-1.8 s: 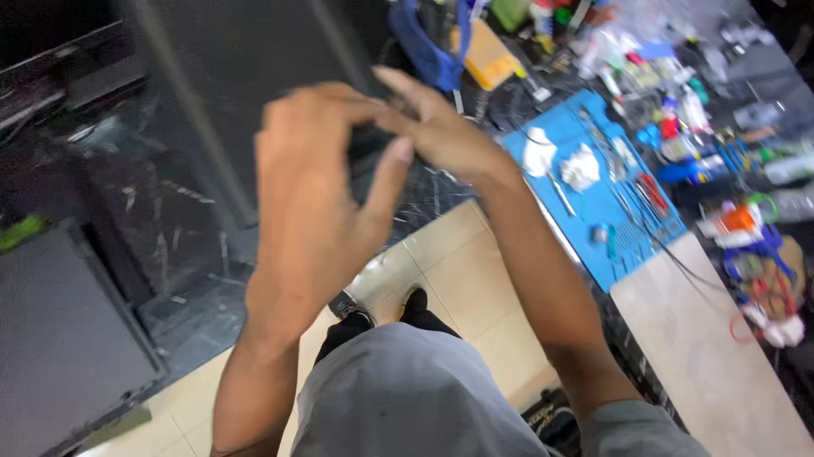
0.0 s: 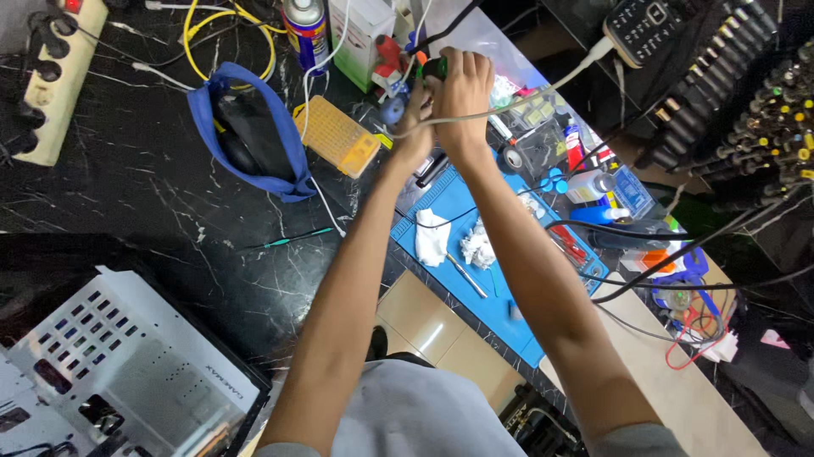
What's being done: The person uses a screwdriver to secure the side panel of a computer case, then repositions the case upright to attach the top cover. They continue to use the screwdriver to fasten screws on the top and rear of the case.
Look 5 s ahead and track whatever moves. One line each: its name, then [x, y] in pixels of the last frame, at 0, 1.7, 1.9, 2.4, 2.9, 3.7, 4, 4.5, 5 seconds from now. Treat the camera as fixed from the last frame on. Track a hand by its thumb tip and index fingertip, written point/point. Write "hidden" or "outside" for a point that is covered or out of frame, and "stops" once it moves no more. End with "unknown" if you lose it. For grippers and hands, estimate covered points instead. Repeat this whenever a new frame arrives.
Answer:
black computer case: [127, 362] hidden outside [33, 400] [50, 401] [180, 269] [135, 327] [79, 389] [93, 362]
green-handled screwdriver: [435, 69] outside outside outside [46, 334] [269, 100] [197, 135] [145, 185] [214, 162]
black mesh dust filter: hidden hidden outside [24, 408] [115, 348] [292, 184] hidden hidden hidden
right hand: [426, 68]/[439, 43] outside outside outside [58, 385]/[112, 344] [250, 125]/[284, 117] [203, 171]/[231, 161] [151, 219]/[172, 203] [229, 182]/[225, 185]

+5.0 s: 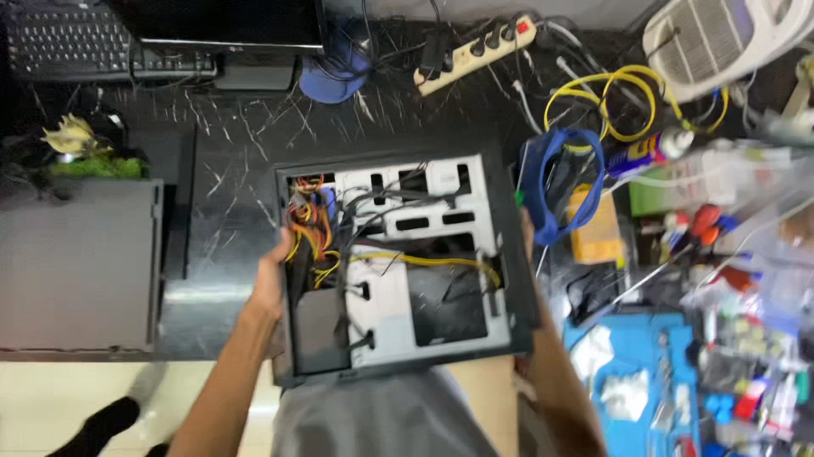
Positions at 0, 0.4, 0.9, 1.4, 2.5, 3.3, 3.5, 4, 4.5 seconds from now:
green-handled screwdriver: [519, 197] [507, 204] [514, 220] [524, 252] [524, 256] [543, 276] [544, 282] [576, 270] [379, 229]
black mesh dust filter: hidden hidden hidden hidden hidden hidden hidden [533, 228] [323, 220]
left hand: [286, 229]/[319, 244] [296, 231]/[321, 246] [395, 247]/[364, 227] [568, 296]/[507, 287] [510, 262]/[483, 257] [517, 269]/[489, 263] [516, 268]/[487, 263] [571, 278]/[557, 290] [295, 335]/[253, 283]
right hand: [517, 216]/[505, 212] [501, 223]/[514, 199] [504, 236]/[512, 228] [511, 269]/[525, 254] [509, 269]/[528, 258] [535, 302]/[551, 285] [535, 304]/[554, 292] [553, 287]/[552, 293] [365, 274]/[374, 262]

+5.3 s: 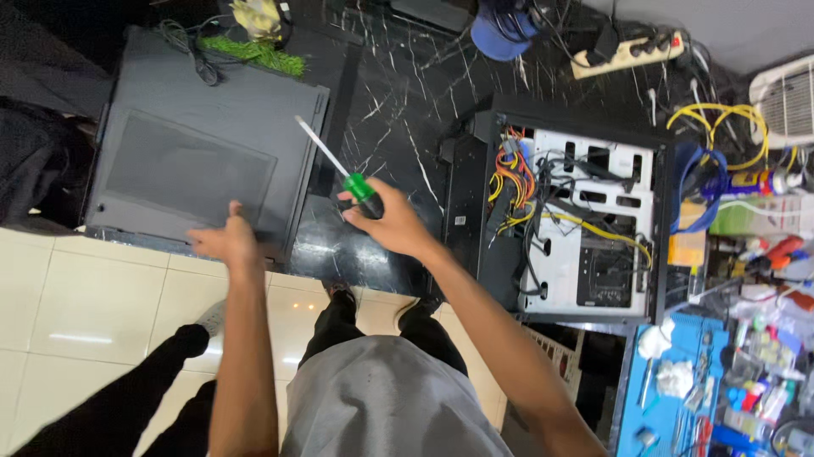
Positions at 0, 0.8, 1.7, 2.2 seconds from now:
green-handled screwdriver: [354, 183] [631, 288] [630, 250] [615, 242]
left hand: [239, 200]/[186, 225] [579, 200]/[583, 169] [484, 93]/[491, 86] [498, 124]/[509, 102]
right hand: [346, 221]/[352, 205] [631, 305]/[616, 294] [616, 263]/[641, 255] [605, 256]/[626, 246]

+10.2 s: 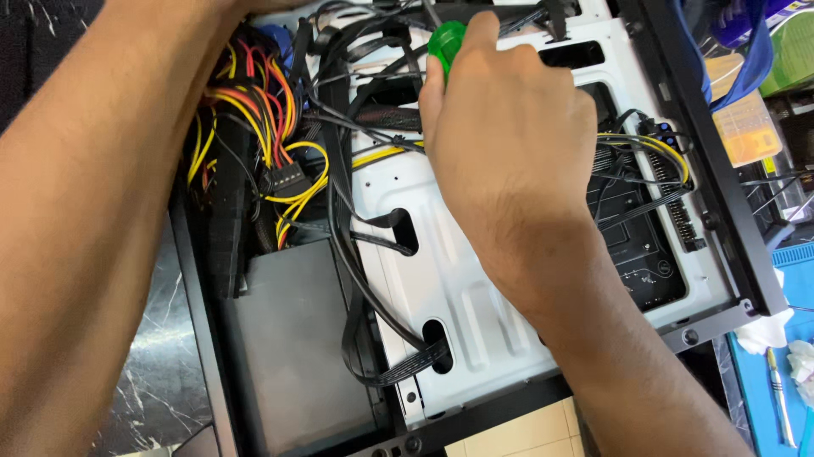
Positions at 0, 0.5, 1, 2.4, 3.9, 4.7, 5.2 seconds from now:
green-handled screwdriver: [446, 41] [566, 104] [572, 103] [463, 24] outside outside outside
right hand: [439, 71]/[487, 77] [554, 135]/[602, 124] [557, 136]/[610, 124] [460, 70]/[511, 50] outside/[321, 70] outside/[359, 71] [266, 10]/[331, 72]

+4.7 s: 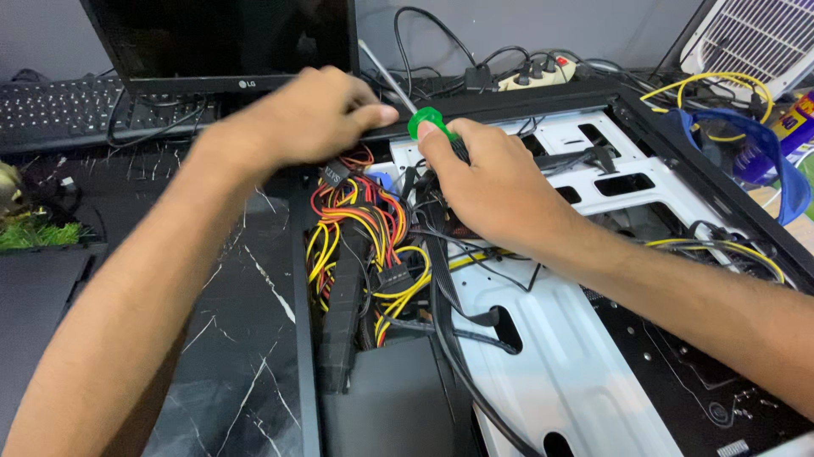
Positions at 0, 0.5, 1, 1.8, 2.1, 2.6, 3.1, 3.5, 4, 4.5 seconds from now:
green-handled screwdriver: [425, 123] [396, 134] [319, 136] [286, 156] stops
left hand: [385, 118]/[371, 132] [331, 210]/[334, 219] [318, 179]/[326, 174] [319, 175]/[327, 190] [320, 185]/[328, 193] [326, 182]/[306, 200] [321, 184]/[305, 201] [320, 182]/[319, 188] [323, 186]/[319, 190] [322, 183]/[308, 201]
right hand: [421, 130]/[456, 185] [393, 147]/[433, 187] [267, 184]/[343, 218] [298, 218]/[325, 201] [303, 219]/[324, 203] [300, 222]/[324, 201] [299, 218]/[321, 203] [290, 217]/[320, 202] [284, 213]/[319, 205] [291, 215]/[321, 206]

